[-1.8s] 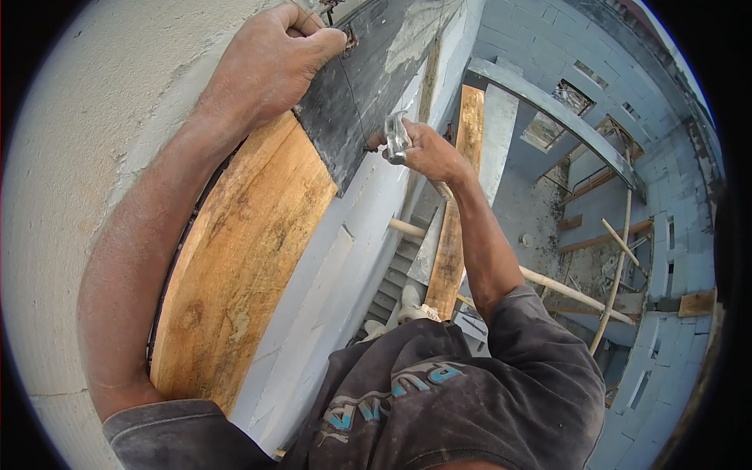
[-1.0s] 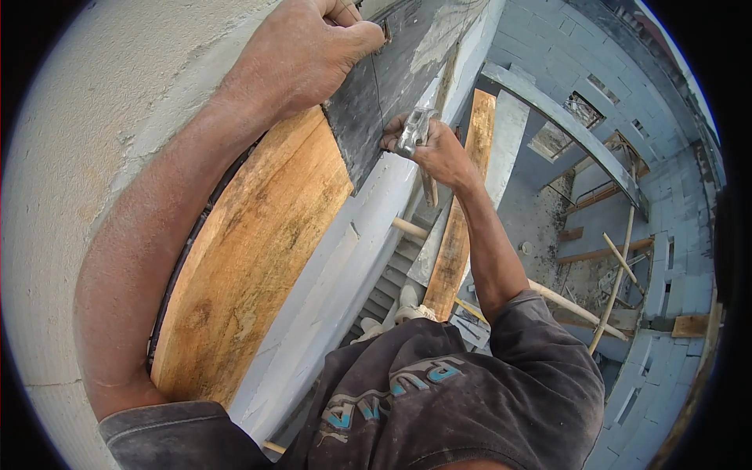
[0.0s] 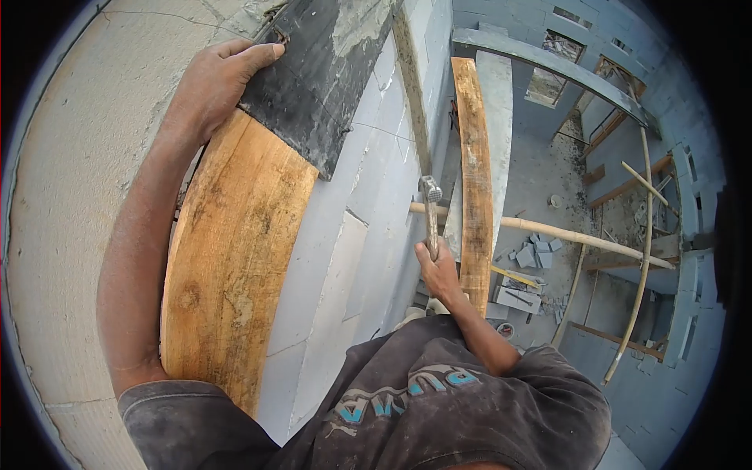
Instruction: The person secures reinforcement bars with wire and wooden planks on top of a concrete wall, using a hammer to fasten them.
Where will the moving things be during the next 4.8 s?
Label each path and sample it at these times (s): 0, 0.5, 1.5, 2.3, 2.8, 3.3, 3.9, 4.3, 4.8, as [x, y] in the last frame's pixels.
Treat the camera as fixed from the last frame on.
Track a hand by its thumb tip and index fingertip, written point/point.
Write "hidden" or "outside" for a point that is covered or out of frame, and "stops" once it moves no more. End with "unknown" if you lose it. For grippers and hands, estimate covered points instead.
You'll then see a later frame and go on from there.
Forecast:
claw hammer with wooden handle: [431, 219] [539, 195] [592, 194] [408, 162] [435, 166] [436, 165] [452, 149] [405, 143] [383, 193]
left hand: [275, 51]/[264, 60] [273, 51]/[265, 58] [272, 53]/[260, 52] [271, 48]/[254, 48] [276, 51]/[257, 54] [274, 54]/[252, 57] [208, 119]/[179, 114] [208, 254]/[177, 196] [285, 265]/[252, 208]
right hand: [418, 237]/[422, 237] [510, 208]/[472, 187] [502, 158]/[498, 163] [394, 200]/[400, 201] [397, 204]/[402, 204] [383, 206]/[388, 207] [411, 159]/[411, 159] [377, 162]/[378, 163] [356, 215]/[360, 215]

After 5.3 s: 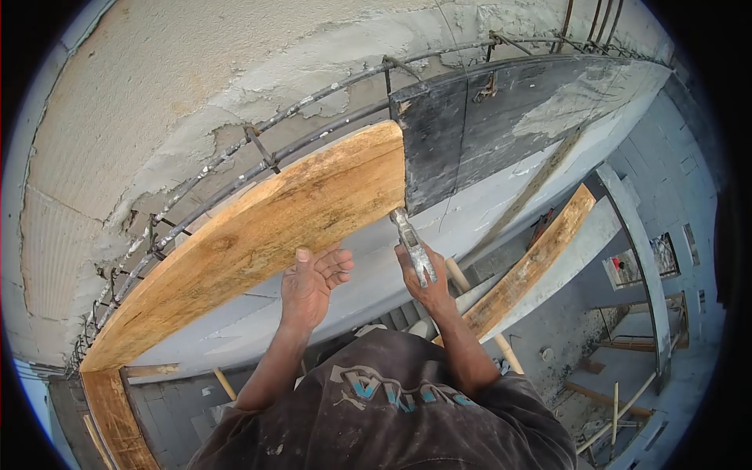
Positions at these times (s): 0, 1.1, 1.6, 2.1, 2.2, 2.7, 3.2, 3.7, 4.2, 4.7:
claw hammer with wooden handle: [416, 253] [397, 249] [400, 246] [440, 250] [437, 236] [476, 214] hidden hidden hidden hidden
wide light-brown wooden plank: [241, 243] [249, 214] [228, 216] [244, 220] [250, 219] [311, 287] hidden hidden hidden hidden
left hand: [294, 249]/[335, 245] [282, 247]/[329, 242] [280, 244]/[325, 239] [284, 248]/[322, 237] [286, 250]/[323, 237] [305, 262]/[317, 248] unknown
right hand: [402, 260]/[406, 252] [376, 255]/[383, 266] [378, 254]/[385, 265] [397, 239]/[400, 239] [396, 228]/[398, 224] [392, 219]/[395, 222] [407, 212]/[417, 207] [440, 187]/[456, 179] [446, 184]/[466, 171] [442, 178]/[468, 161]

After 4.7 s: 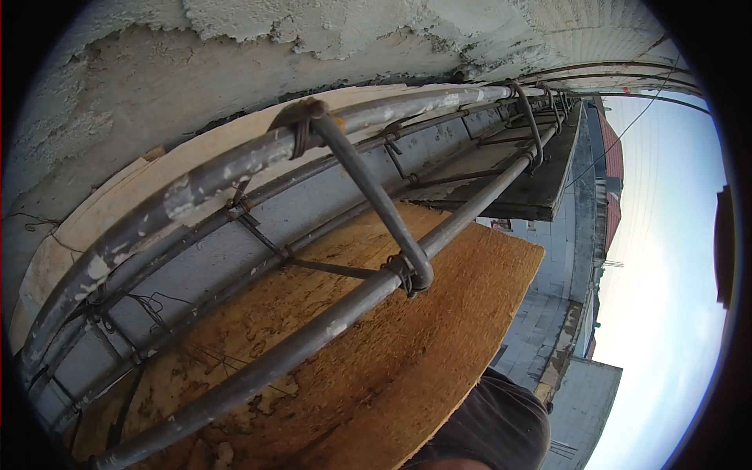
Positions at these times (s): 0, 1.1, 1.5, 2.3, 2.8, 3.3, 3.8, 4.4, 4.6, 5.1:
claw hammer with wooden handle: hidden [534, 263] [422, 262] [597, 226] [474, 278] [353, 279] [553, 270] [554, 225] [535, 236] [340, 266]
wide light-brown wooden plank: hidden hidden [201, 243] [151, 204] [132, 204] [117, 216] [104, 208] [88, 189] [94, 178] [110, 158]
right hand: [496, 256]/[514, 241] [490, 228]/[524, 202] [392, 247]/[391, 239] [556, 286]/[569, 205] [447, 293]/[448, 251] [330, 267]/[346, 260] [541, 306]/[530, 233] [544, 256]/[536, 217] [517, 272]/[504, 236] [321, 264]/[326, 242]

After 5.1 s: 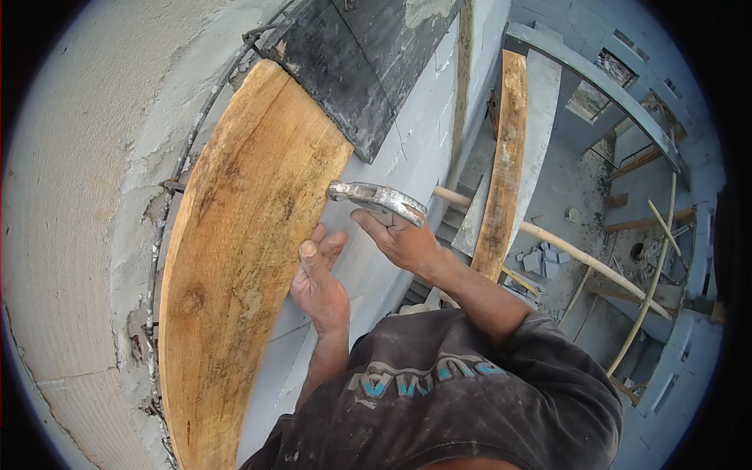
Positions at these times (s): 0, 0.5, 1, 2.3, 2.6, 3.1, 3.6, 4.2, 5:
claw hammer with wooden handle: [383, 211] [380, 227] [440, 291] hidden hidden [384, 290] [388, 284] [392, 272] [390, 280]
wide light-brown wooden plank: [233, 253] [224, 344] [322, 378] [215, 440] stops
left hand: [302, 243]/[315, 227] [305, 255]/[325, 233] [364, 336]/[364, 329] [382, 374]/[383, 369] [381, 380]/[381, 376] [389, 363]/[392, 363] [407, 353]/[411, 352] [410, 348]/[414, 346] [426, 343]/[430, 340]
right hand: [357, 219]/[357, 202] [345, 233]/[350, 238] [399, 273]/[402, 270] [385, 321]/[390, 312] [381, 323]/[385, 314] [390, 306]/[392, 297] [395, 294]/[398, 286] [400, 285]/[394, 271] [398, 292]/[393, 280]

